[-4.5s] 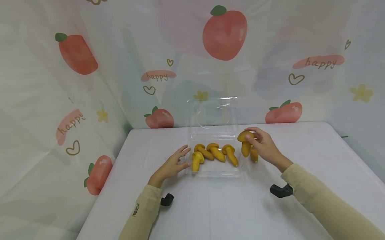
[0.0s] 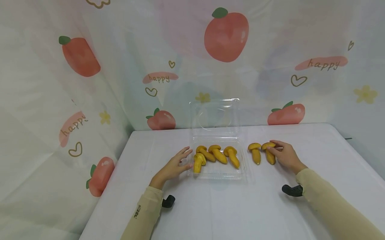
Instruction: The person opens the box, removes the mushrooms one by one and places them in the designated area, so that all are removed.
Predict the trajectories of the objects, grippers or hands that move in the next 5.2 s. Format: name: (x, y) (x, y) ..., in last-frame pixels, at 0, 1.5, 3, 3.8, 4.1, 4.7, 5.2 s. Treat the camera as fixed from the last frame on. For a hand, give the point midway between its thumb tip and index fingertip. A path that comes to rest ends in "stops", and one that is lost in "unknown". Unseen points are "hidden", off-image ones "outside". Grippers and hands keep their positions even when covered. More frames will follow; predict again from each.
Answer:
right hand: (274, 144) (279, 141) (258, 139) (243, 144) (239, 147) (235, 151) (235, 152)

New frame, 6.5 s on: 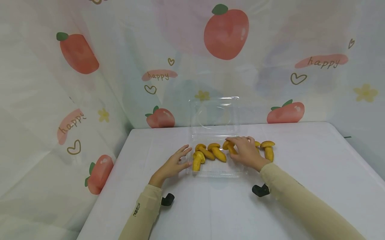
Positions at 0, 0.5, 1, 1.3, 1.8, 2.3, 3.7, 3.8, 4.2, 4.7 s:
yellow toy mushroom: (230, 148) (232, 143) (235, 140) (238, 140) (240, 142) (248, 140) (268, 140) (270, 140) (275, 142) (281, 144)
right hand: (234, 146) (236, 139) (241, 134) (244, 134) (245, 137) (253, 134) (275, 133) (276, 133) (281, 135) (287, 137)

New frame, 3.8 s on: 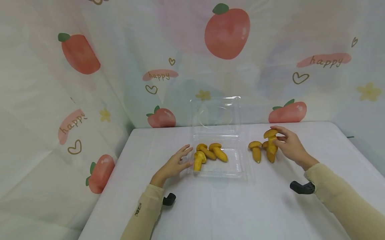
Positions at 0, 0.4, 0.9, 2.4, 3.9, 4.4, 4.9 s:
yellow toy mushroom: (271, 140) (276, 142) (283, 145) (285, 151) stops
right hand: (277, 133) (282, 135) (289, 137) (294, 144) (297, 141) (297, 135) (282, 134)

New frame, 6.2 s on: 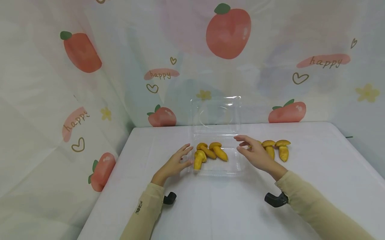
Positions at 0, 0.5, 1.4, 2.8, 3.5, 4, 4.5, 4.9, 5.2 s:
yellow toy mushroom: (218, 151) (218, 151) (218, 151) (221, 153) (223, 152) (222, 150) (224, 150) (226, 147) (228, 144)
right hand: (242, 142) (231, 145) (223, 150) (224, 155) (229, 152) (228, 148) (228, 146) (230, 144) (233, 140)

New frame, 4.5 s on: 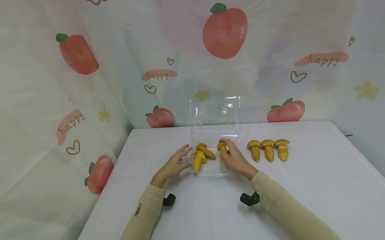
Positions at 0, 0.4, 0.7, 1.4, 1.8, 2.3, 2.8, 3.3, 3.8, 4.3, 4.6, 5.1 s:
yellow toy mushroom: (223, 151) (225, 147) (227, 145) (234, 142) (240, 142) (247, 140) (255, 139) (265, 138) (275, 138) (284, 139) (287, 140) (295, 142)
right hand: (227, 146) (229, 144) (232, 141) (241, 137) (247, 137) (253, 136) (261, 136) (271, 135) (281, 134) (290, 134) (294, 135) (302, 136)

